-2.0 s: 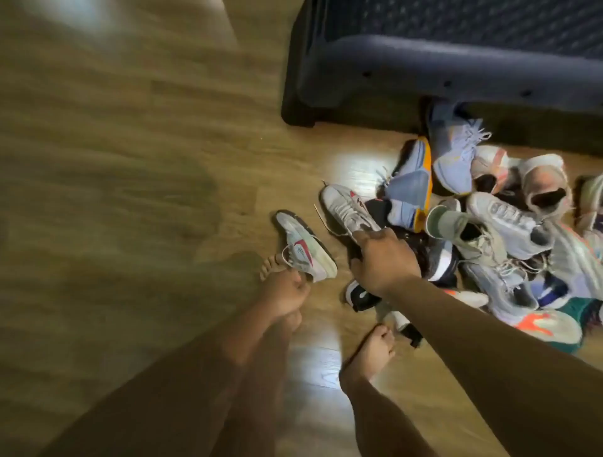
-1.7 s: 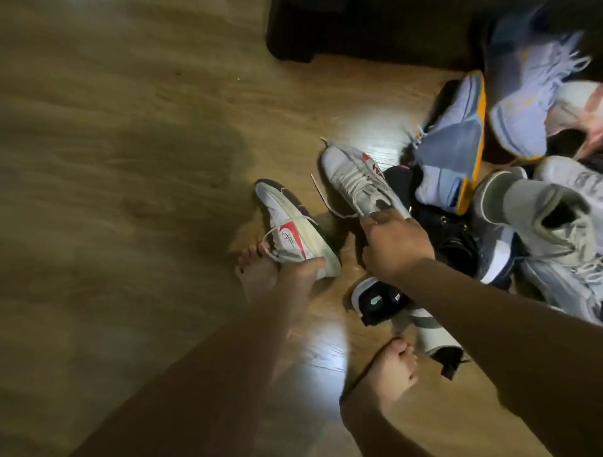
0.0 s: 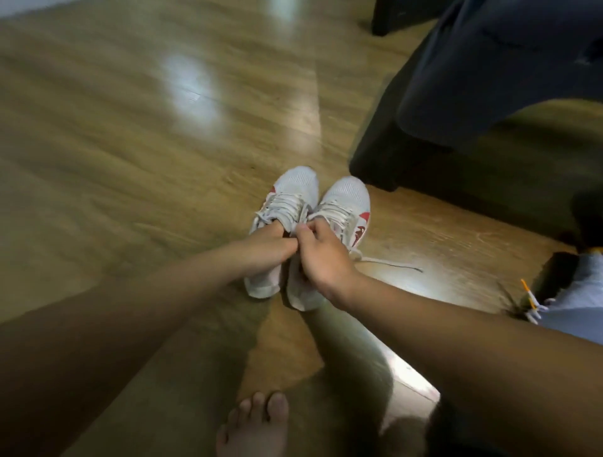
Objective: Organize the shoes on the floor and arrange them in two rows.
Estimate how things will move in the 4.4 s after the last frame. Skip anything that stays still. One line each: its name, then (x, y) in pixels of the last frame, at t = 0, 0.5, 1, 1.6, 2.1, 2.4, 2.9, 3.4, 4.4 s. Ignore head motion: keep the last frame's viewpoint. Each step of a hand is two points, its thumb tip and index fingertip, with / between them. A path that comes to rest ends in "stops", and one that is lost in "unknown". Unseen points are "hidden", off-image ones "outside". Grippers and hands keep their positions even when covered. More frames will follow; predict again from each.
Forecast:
white sneaker with red logo: (283, 217) (262, 190) (250, 186) stops
white sneaker with red logo: (334, 231) (296, 238) (311, 233) stops
lavender sneaker with orange accents: (575, 302) (575, 302) outside (557, 299) (407, 277) (383, 248) (344, 242) (342, 243) (344, 234)
lavender sneaker with orange accents: outside outside outside outside outside outside (507, 250) (496, 258) (441, 233)
black slip-on shoe: (488, 436) (488, 436) (488, 436) (488, 436) (488, 436) (488, 436) (488, 436) (488, 436) (416, 401)
left hand: (301, 241)/(299, 224) (286, 218)/(271, 198) (388, 237)/(381, 212) (540, 282)/(522, 257) (376, 248)/(389, 256) (352, 232)/(360, 237) (322, 234)/(317, 216) (323, 241)/(291, 192) (422, 323)/(430, 294)
right hand: (298, 220)/(294, 233) (521, 218)/(514, 227) (526, 356)/(524, 314) (602, 258)/(572, 234) outside outside (581, 246)/(561, 257) (480, 286)/(484, 258) outside/(426, 366)

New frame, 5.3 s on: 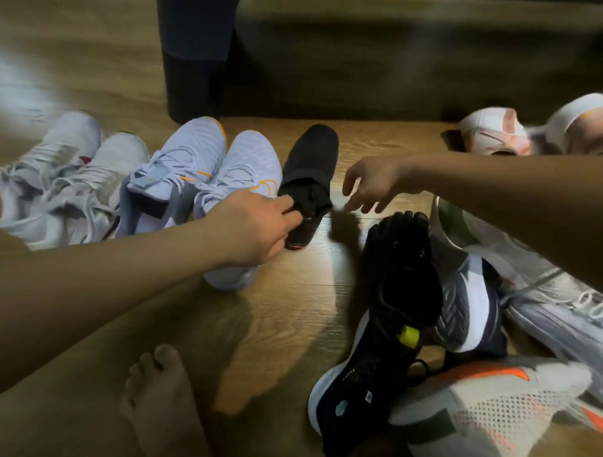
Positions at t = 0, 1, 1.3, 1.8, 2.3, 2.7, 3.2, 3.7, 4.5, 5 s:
black slip-on shoe: (307, 184) (306, 229) (305, 243) (320, 248) (328, 264) (311, 265) (304, 264) (311, 241) (312, 202) (308, 211)
black slip-on shoe: hidden hidden hidden (526, 355) (526, 355) (512, 417) (497, 396) (373, 323) (363, 213) (363, 213)
black five-toe shoe: (403, 278) (438, 322) (373, 389) outside stops
beige mesh sneaker with olive heel: (490, 407) (490, 407) (490, 407) (486, 404) outside outside stops
beige mesh sneaker with olive heel: (490, 240) (490, 240) (490, 240) (490, 240) (490, 240) (490, 240) (490, 240) (490, 240) (490, 240) (517, 254)
left hand: (283, 234)/(280, 225) (299, 286)/(290, 279) (293, 301)/(277, 296) (319, 310)/(310, 303) (336, 318)/(328, 324) (321, 322)/(321, 308) (297, 329)/(298, 257) (286, 275)/(292, 268) (302, 276)/(318, 235) (476, 274)/(485, 256)
right hand: (345, 211)/(343, 198) (421, 456)/(428, 431) unknown

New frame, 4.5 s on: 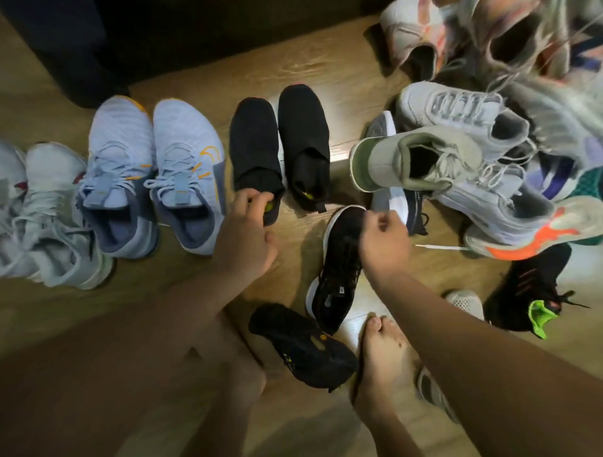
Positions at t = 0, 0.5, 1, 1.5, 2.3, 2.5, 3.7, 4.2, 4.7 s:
black five-toe shoe: (303, 347) (303, 347) (303, 347) (303, 347) (303, 347) (292, 345) (277, 306) (279, 302) (272, 301)
beige mesh sneaker with olive heel: (416, 160) (435, 156) (406, 125) (243, 241) (184, 390) stops
black running shoe with white sole: (337, 269) (337, 269) (337, 269) (337, 269) (337, 270) (339, 264) (321, 339) stops
black sneaker with neon green lining: (529, 290) (529, 290) (529, 290) (529, 290) (529, 290) (529, 290) (529, 290) (529, 290) (499, 291)
left hand: (265, 233)/(268, 196) (393, 193)/(401, 173) (405, 209)/(379, 205) (292, 334)/(276, 346) (265, 436)/(261, 446) (303, 394)/(300, 406) (305, 361)/(278, 331) (396, 330)/(402, 341) (305, 363)/(292, 333)
right hand: (372, 212)/(371, 219) (423, 211)/(441, 179) (561, 311)/(566, 298) (393, 368)/(390, 343) (314, 359)/(311, 336) (322, 336)/(326, 310) (363, 364)/(363, 347) (528, 353)/(540, 339) (407, 306)/(412, 305)

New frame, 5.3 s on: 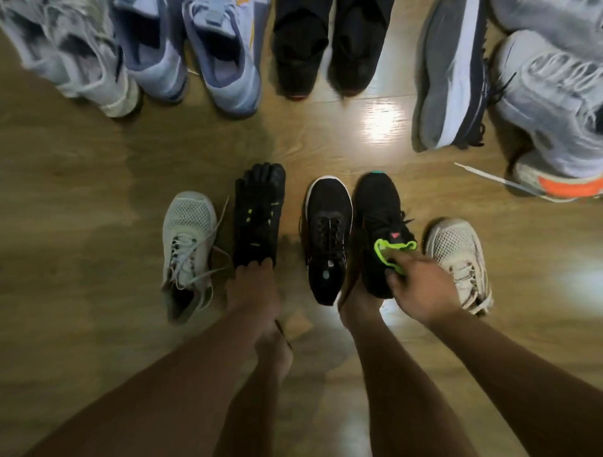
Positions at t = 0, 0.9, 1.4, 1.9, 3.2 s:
beige mesh sneaker with olive heel: (460, 264) (460, 264) (422, 222) (366, 159) (34, 162)
beige mesh sneaker with olive heel: (188, 253) hidden hidden (161, 218) (91, 170)
black sneaker with neon green lining: (383, 231) (390, 259) (381, 276) stops
right hand: (386, 274)/(382, 254) (400, 308)/(394, 287) unknown

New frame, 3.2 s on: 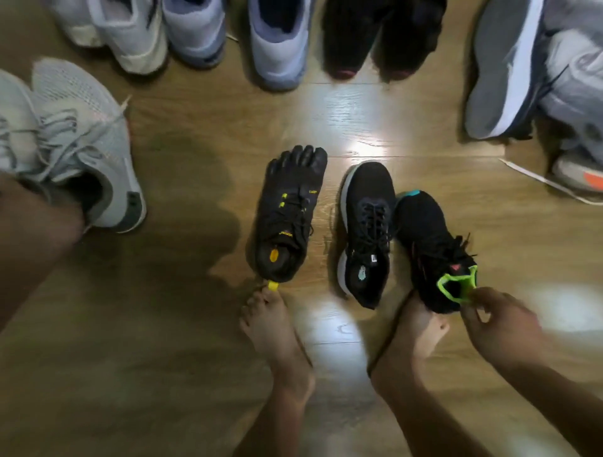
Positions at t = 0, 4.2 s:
beige mesh sneaker with olive heel: (17, 127) (23, 159)
beige mesh sneaker with olive heel: (87, 146) (113, 163)
black running shoe with white sole: (507, 68) (274, 165)
left hand: (259, 281)/(260, 285) (100, 219)/(80, 209)
right hand: (468, 309)/(470, 298) (211, 226)/(254, 223)

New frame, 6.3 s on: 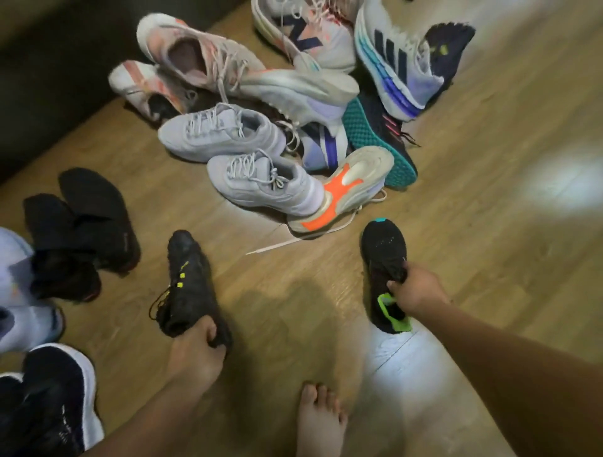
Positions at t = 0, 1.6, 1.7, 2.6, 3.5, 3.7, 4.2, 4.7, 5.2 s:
black slip-on shoe: (58, 247) (58, 247) (58, 247) (58, 247) (58, 247) (58, 247) (58, 247) (58, 247) (42, 259)
black slip-on shoe: (102, 219) (102, 219) (102, 219) (102, 219) (102, 219) (102, 219) (102, 219) (102, 219) (88, 224)
black five-toe shoe: (191, 290) (270, 238) (260, 235) (128, 317) (146, 340) (96, 356) (88, 360) (90, 379) (90, 379)
black five-toe shoe: (448, 52) hidden (444, 64) (149, 284) (192, 313) (144, 325) (139, 336) stops
black sneaker with neon green lining: (385, 273) (458, 232) stops
pale grey lace-up sneaker: (266, 183) (266, 183) (266, 183) (266, 183) (266, 183) (259, 182) (150, 204) (110, 187) (110, 187)
pale grey lace-up sneaker: (221, 135) (221, 135) (221, 135) (221, 135) (221, 135) (221, 135) (221, 135) (215, 133) (188, 168)
left hand: (221, 346)/(208, 343) (316, 263)/(300, 253) (310, 261)/(293, 252) (158, 356)/(160, 327) (176, 364)/(155, 363) (134, 381)/(117, 380) (129, 361)/(115, 355) (114, 250)/(97, 226) (90, 267)/(84, 271)

